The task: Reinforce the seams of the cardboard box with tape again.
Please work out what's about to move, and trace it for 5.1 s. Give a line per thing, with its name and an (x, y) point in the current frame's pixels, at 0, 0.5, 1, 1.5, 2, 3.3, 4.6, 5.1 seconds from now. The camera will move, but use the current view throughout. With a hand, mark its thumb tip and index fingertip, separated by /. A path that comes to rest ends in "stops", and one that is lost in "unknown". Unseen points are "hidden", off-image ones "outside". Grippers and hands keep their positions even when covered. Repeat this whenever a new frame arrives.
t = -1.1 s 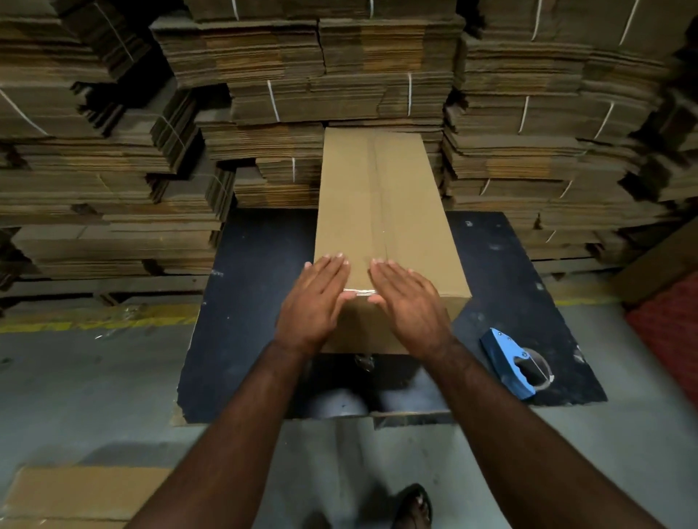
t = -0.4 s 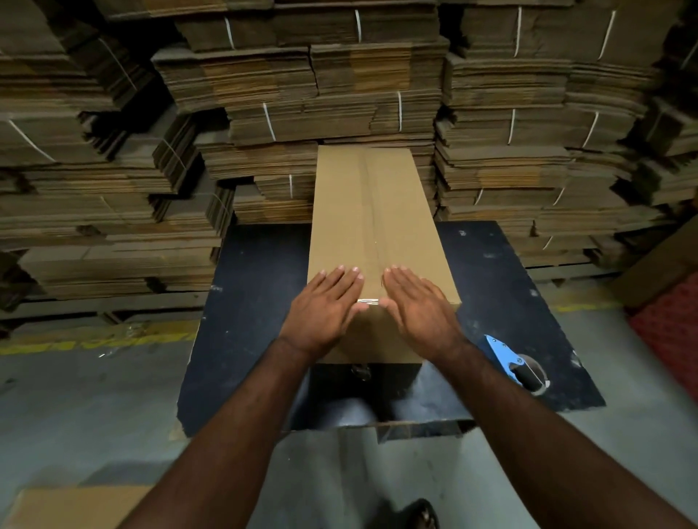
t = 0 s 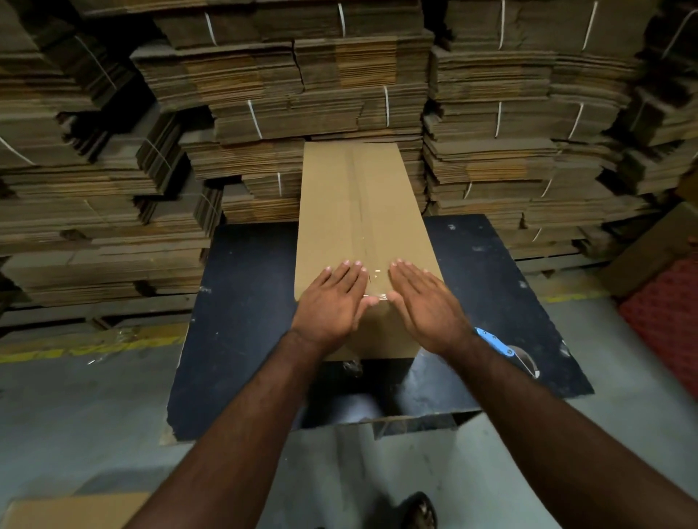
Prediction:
left hand: (370, 297)/(359, 273) (383, 295)/(376, 272) (398, 296)/(387, 273) (401, 321)/(431, 279) (399, 314)/(432, 274) (388, 301)/(419, 273) (358, 303)/(355, 277) (327, 300)/(316, 275)
right hand: (390, 293)/(393, 266) (401, 290)/(403, 266) (422, 295)/(419, 267) (453, 331)/(466, 281) (434, 349)/(436, 320) (445, 282)/(443, 279) (435, 295)/(425, 274) (370, 293)/(362, 274)

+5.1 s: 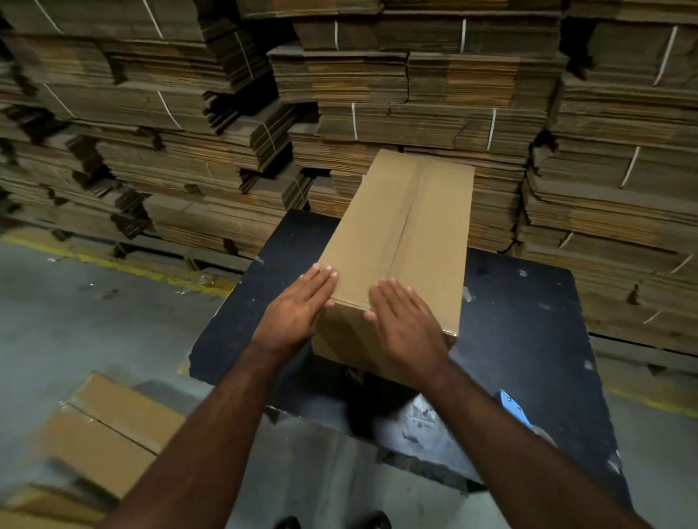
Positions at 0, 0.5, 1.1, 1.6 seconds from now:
long taped brown cardboard box: (399, 260) (397, 256) (401, 260) (430, 306)
left hand: (331, 300)/(333, 274) (333, 272)/(323, 246) (326, 285)/(317, 284) (354, 320)/(343, 317)
right hand: (371, 307)/(377, 288) (427, 295)/(458, 268) (438, 316)/(444, 305) (492, 358)/(494, 344)

